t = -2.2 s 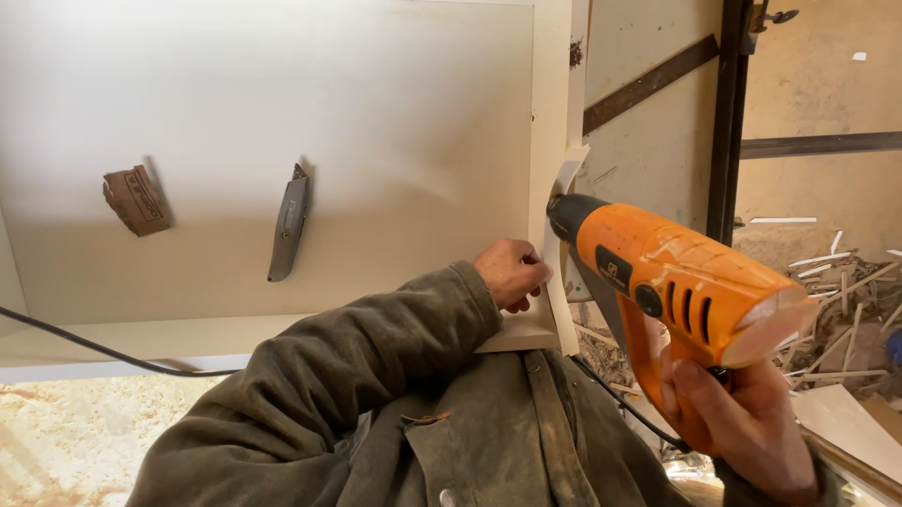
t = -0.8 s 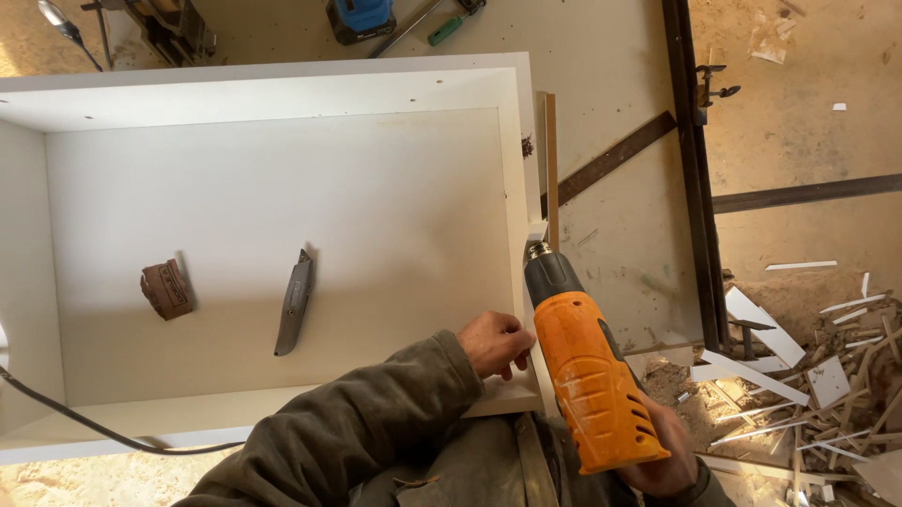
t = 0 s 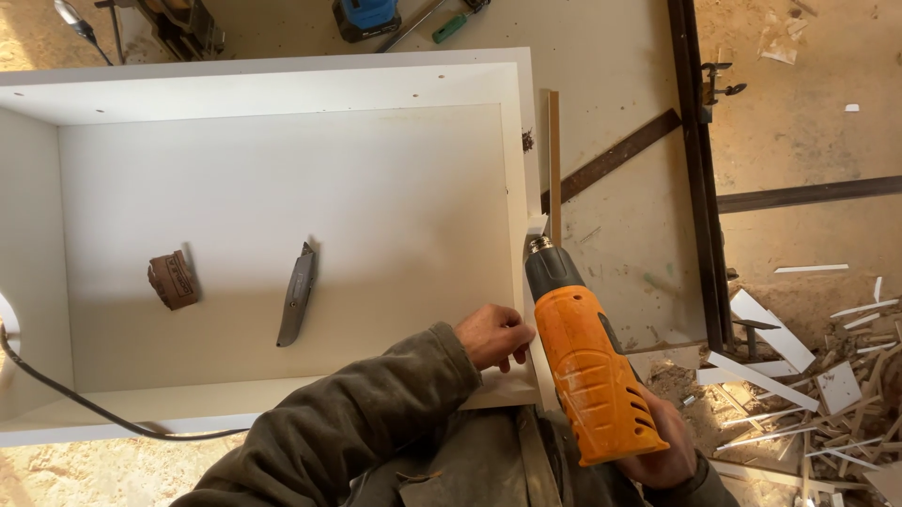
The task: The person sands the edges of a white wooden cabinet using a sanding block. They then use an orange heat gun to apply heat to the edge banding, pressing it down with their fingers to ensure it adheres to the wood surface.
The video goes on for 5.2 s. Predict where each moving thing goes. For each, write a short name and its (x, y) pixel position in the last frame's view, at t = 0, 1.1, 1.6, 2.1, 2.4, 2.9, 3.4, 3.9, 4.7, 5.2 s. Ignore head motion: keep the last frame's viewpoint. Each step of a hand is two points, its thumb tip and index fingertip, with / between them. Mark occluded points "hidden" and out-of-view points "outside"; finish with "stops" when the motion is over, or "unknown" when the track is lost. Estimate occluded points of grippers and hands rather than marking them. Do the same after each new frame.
orange heat gun: (585, 355) (609, 344) (649, 358) (690, 372) (680, 379) (753, 409) (699, 329) (647, 253) (614, 229) (606, 228)
white edge banding strip: (537, 324) (531, 314) (543, 314) (538, 315) (539, 317) (531, 312) (533, 305) (535, 308) (529, 315) (531, 324)
left hand: (529, 331)/(523, 350) (533, 319)/(523, 335) (554, 241)/(518, 247) (531, 249)/(507, 254) (532, 401)/(559, 302) (525, 366)/(545, 315) (528, 378)/(541, 366) (529, 397)/(543, 384) (546, 436)/(541, 393) (551, 420)/(539, 397)
right hand: (597, 435)/(601, 382) (611, 457)/(615, 413) unknown

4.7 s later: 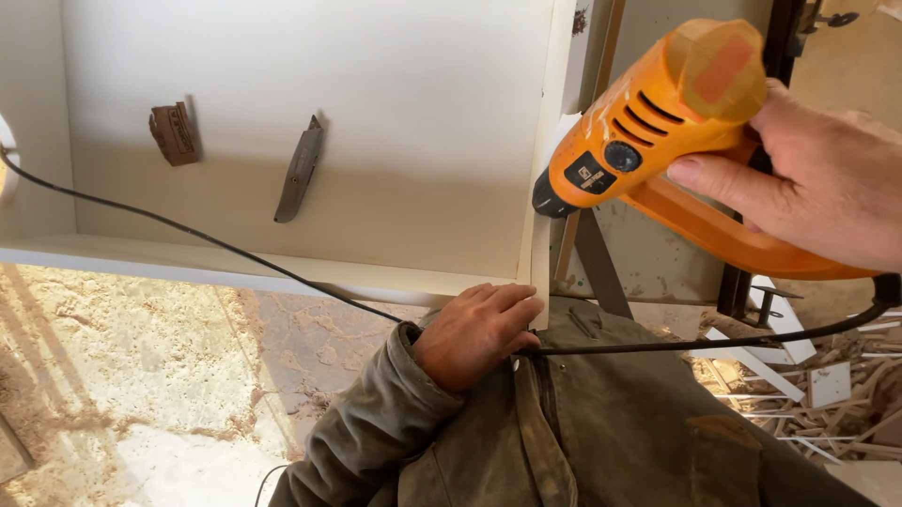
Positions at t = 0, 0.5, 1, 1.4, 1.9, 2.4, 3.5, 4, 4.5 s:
orange heat gun: (662, 134) (655, 135) (648, 144) (654, 150) (679, 140) (683, 149) (696, 145) (720, 185) (715, 202)
white edge banding strip: (541, 230) (542, 240) (543, 201) stops
left hand: (533, 347)/(537, 305) (542, 333)/(535, 309) (540, 329)/(527, 316) (546, 323)/(520, 272) (545, 328)/(525, 271) (547, 332)/(519, 256) (536, 385)/(499, 364) (540, 384)/(504, 368) (551, 344)/(513, 361)
right hand: (700, 176)/(697, 130) (690, 160)/(688, 129) (674, 155)/(691, 151) (683, 151)/(695, 160) (717, 142)/(726, 148) (714, 148)/(727, 157) (734, 138)/(731, 153) (772, 204)/(750, 206) (779, 236)/(755, 234)

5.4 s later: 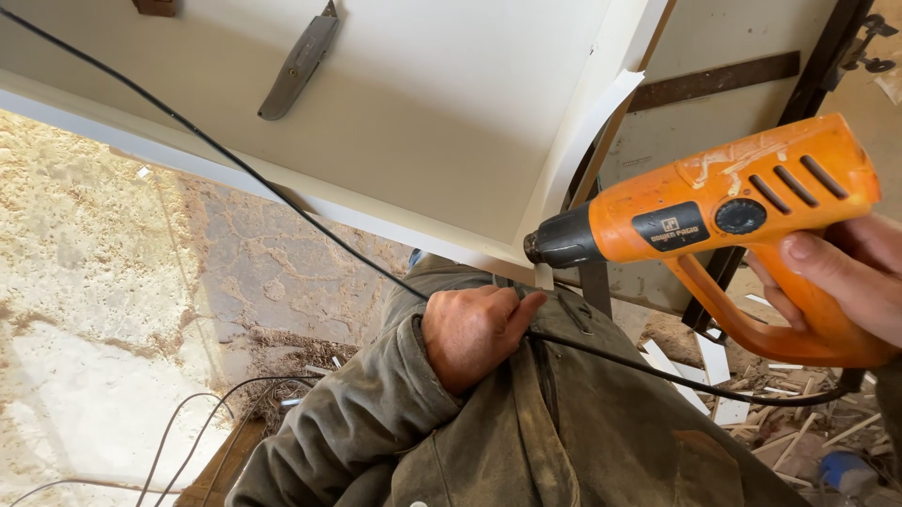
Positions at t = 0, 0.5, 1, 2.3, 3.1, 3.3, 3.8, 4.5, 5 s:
orange heat gun: (726, 208) (740, 216) (806, 239) (646, 206) stops
white edge banding strip: (565, 166) (565, 166) (562, 167) (557, 166) (550, 177) (549, 176) (551, 178) (554, 179) (555, 188)
left hand: (542, 304)/(500, 326) (549, 306)/(527, 318) (548, 291)/(530, 309) (543, 280)/(545, 304) (549, 295)/(552, 300) (550, 292)/(549, 300) (549, 298)/(549, 307) (542, 293)/(532, 312) (535, 317)/(528, 295)
right hand: (790, 239)/(752, 233) (795, 245)/(764, 240) outside/(859, 302) (592, 237)/(578, 260) (540, 256)/(522, 252) (541, 254)/(524, 246) (540, 241)/(531, 239) (546, 187)/(551, 184) (546, 201)/(569, 206)

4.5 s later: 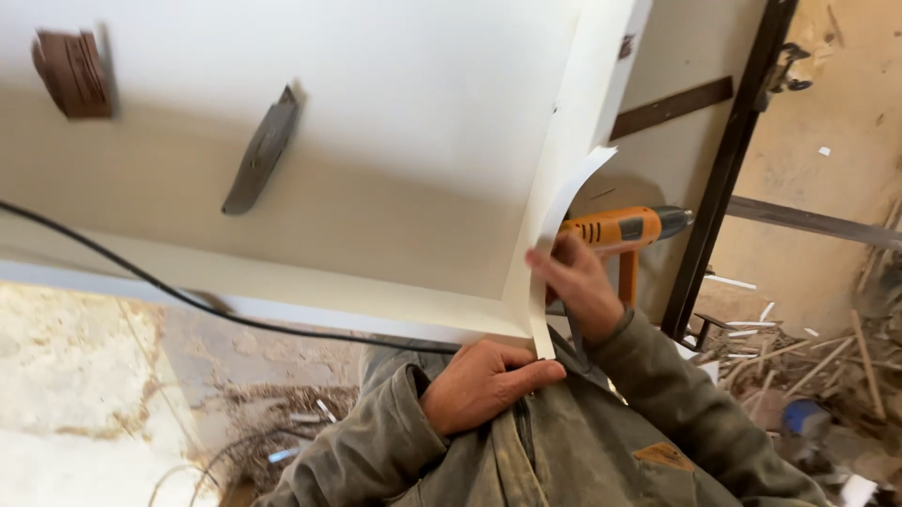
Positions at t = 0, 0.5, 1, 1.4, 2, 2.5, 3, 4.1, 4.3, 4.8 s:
orange heat gun: (620, 232) (620, 232) (620, 232) (620, 232) (631, 234) (734, 379) (659, 476) (692, 413) stops
left hand: (556, 370)/(545, 382) (555, 399)/(539, 367) (534, 351)/(519, 327) (559, 268)/(525, 238) (547, 200)/(527, 215) (241, 89)/(188, 117) outside (649, 33)/(617, 89) (636, 34)/(612, 84) (638, 32)/(617, 81)
right hand: (537, 249)/(538, 240) (537, 260)/(558, 259) (571, 215)/(595, 225) (585, 294)/(627, 273) (600, 284)/(627, 265) (758, 474)/(715, 430) outside (716, 497)/(703, 499) (712, 493)/outside (715, 492)/outside

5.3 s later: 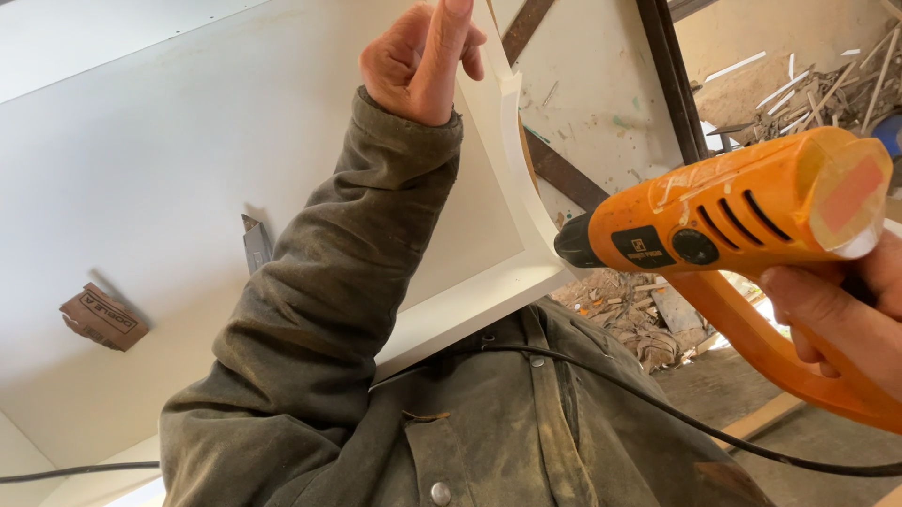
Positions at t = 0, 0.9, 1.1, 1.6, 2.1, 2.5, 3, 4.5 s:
orange heat gun: (719, 228) (654, 192) (666, 199) (687, 233) (650, 198) (644, 186) (654, 178) (718, 236)
left hand: (456, 6)/(474, 43) (457, 5)/(471, 50) (465, 9)/(477, 51) (573, 13)/(566, 55) outside/(530, 31) outside/(518, 20) outside/(509, 12) outside/(506, 23)
right hand: (790, 289)/(798, 299) (693, 246)/(700, 246) (708, 252)/(706, 246) (729, 291)/(727, 270) (675, 254)/(674, 219) (671, 254)/(677, 216) (672, 241)/(678, 211) (767, 297)/(751, 266)

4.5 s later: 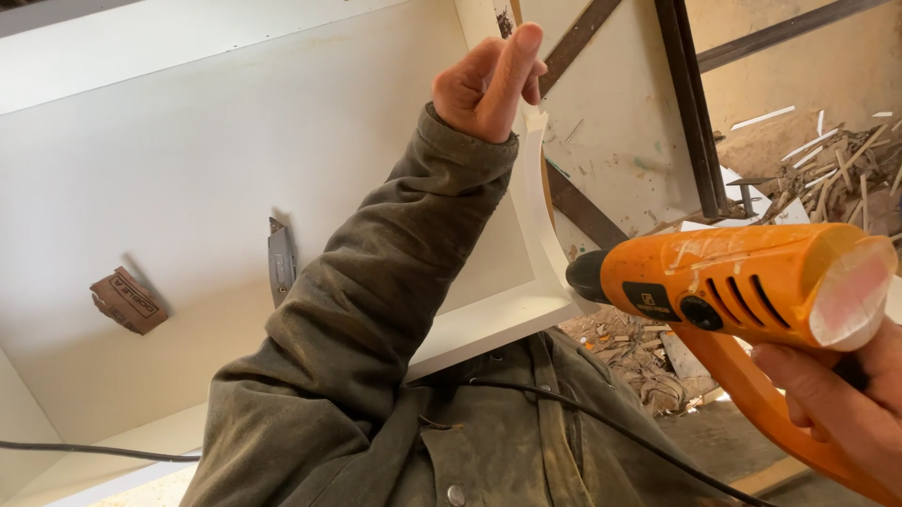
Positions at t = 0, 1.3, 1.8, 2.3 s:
left hand: (526, 43)/(536, 75) (617, 193)/(588, 177) (643, 215)/(602, 208) (627, 199)/(597, 188)

